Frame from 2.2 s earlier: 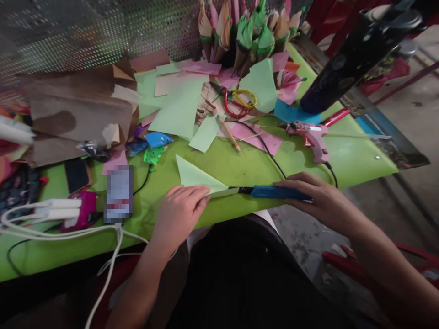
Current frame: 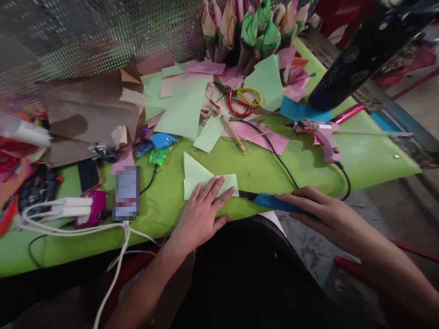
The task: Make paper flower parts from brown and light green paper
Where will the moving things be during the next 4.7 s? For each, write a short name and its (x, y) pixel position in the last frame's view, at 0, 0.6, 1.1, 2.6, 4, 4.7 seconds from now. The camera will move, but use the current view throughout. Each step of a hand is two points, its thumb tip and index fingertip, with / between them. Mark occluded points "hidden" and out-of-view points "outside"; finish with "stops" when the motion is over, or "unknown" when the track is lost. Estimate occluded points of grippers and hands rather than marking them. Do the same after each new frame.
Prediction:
light green paper sheet: hidden (200, 178) (199, 178) (197, 175) (193, 155) (191, 134)
blue utility knife: (273, 202) (262, 203) (253, 207) (224, 210) (221, 149) (221, 149)
light green paper strip: hidden hidden hidden hidden (226, 123) (239, 114)
right hand: (295, 212)/(275, 198) (280, 215)/(264, 200) (264, 221)/(250, 205) (228, 227)/(221, 209) (215, 118)/(204, 130) (239, 87)/(247, 61)

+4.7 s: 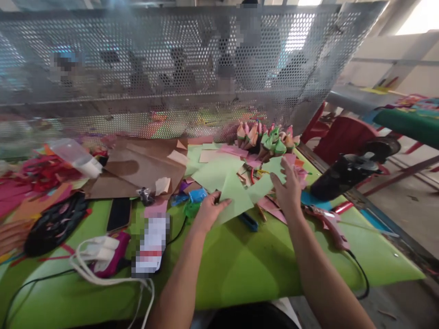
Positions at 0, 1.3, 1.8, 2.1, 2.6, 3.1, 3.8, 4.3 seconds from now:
light green paper sheet: (234, 198) (253, 220) (260, 223) (256, 221) (240, 200) (245, 194) (238, 198) (232, 192)
left hand: (234, 200)/(231, 197) (242, 214)/(244, 216) (251, 220)/(253, 215) (246, 216)/(248, 214) (229, 200)/(231, 207) (242, 216)/(234, 190) (225, 198)/(222, 196) (221, 196)/(217, 193)

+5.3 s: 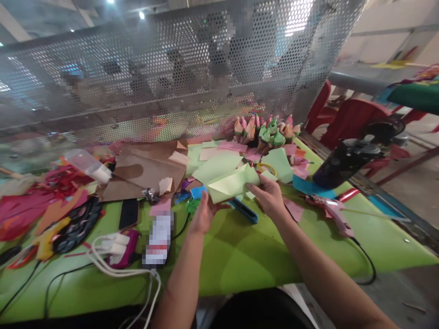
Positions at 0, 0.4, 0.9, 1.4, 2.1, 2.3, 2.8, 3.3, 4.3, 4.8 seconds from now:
light green paper sheet: (233, 185) (231, 185) (233, 185) (231, 186) (229, 183) (235, 183) (231, 183) (240, 237) (241, 243) (244, 243)
left hand: (209, 191)/(223, 186) (223, 193)/(223, 193) (223, 193)/(223, 191) (218, 191)/(222, 192) (216, 190)/(219, 197) (218, 192)/(222, 195) (219, 189)/(220, 199) (221, 235)/(214, 218) (252, 280)/(248, 247) (253, 281)/(250, 251)
right hand: (245, 185)/(248, 187) (243, 186)/(249, 183) (244, 183)/(248, 184) (245, 183)/(249, 185) (247, 181)/(246, 183) (227, 200)/(229, 200) (250, 179)/(254, 184) (262, 243)/(252, 215) (266, 266)/(252, 246) (262, 284)/(248, 259)

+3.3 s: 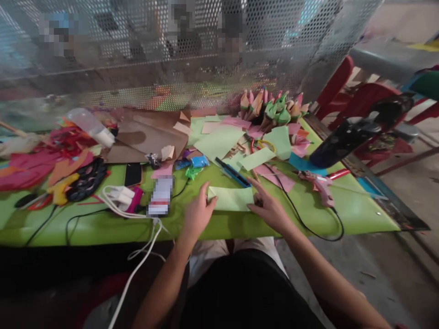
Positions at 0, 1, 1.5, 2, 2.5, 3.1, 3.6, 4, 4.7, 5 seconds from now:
light green paper sheet: (231, 199) (232, 204) (234, 205) (233, 206) (237, 207) (238, 206) (240, 207) (231, 212) (229, 209) (229, 208)
left hand: (215, 196)/(210, 183) (237, 232)/(238, 208) (238, 233)/(239, 211) (220, 233)/(225, 213) (230, 213)/(229, 194) (227, 208)/(231, 204) (215, 204)/(227, 204) (210, 225)/(227, 215) (214, 217)/(216, 219) (213, 210)/(210, 208)
right hand: (250, 204)/(245, 182) (251, 222)/(241, 207) (245, 235)/(236, 216) (253, 232)/(245, 219) (250, 235)/(241, 220) (253, 229)/(245, 212) (261, 219)/(248, 201) (252, 226)/(242, 225) (245, 211)/(246, 214) (244, 205)/(245, 204)

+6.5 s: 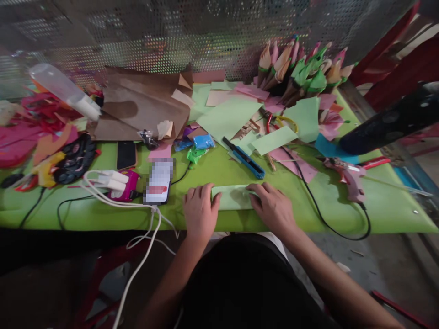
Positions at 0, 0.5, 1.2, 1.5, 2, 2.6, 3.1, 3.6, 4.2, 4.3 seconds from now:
light green paper sheet: (233, 197) (234, 195) (237, 196) (235, 200) (237, 199) (235, 177) (254, 135) (244, 136) (242, 143) (238, 143)
blue utility knife: (245, 159) (245, 159) (245, 159) (245, 159) (238, 157) (241, 144) hidden hidden hidden hidden
left hand: (217, 194)/(214, 188) (245, 228)/(244, 201) (235, 228)/(241, 204) (218, 228)/(224, 211) (227, 213)/(233, 201) (215, 184)/(220, 184) (252, 149)/(237, 126) (222, 141)/(221, 140) (230, 143)/(228, 141) (227, 142)/(225, 141)
right hand: (252, 194)/(248, 191) (254, 192)/(250, 189) (258, 227)/(247, 212) (257, 223)/(246, 213) (255, 171)/(244, 159) (257, 133)/(243, 137) (259, 127)/(258, 130) (260, 131)/(255, 133) (265, 132)/(267, 111) (266, 133)/(260, 118)

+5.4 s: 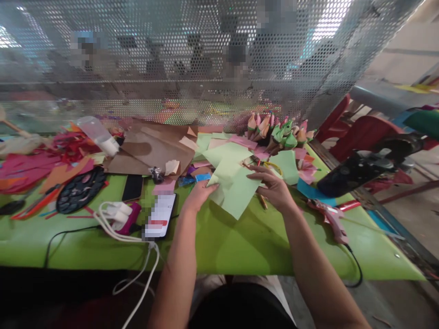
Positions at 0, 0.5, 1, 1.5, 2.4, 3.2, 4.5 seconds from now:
light green paper sheet: (235, 187) (232, 184) (237, 176) (241, 174) (242, 174) (242, 175) (236, 176)
left hand: (222, 184)/(222, 181) (221, 183)/(222, 183) (224, 183)/(228, 189) (224, 179)/(223, 191) (231, 184)/(229, 183) (237, 187)/(233, 184) (225, 178)/(220, 180)
right hand: (253, 187)/(248, 179) (252, 187)/(251, 182) (257, 179)/(261, 180) (260, 178)/(263, 180) (242, 184)/(243, 186) (244, 183)/(246, 183) (248, 181)/(249, 184)

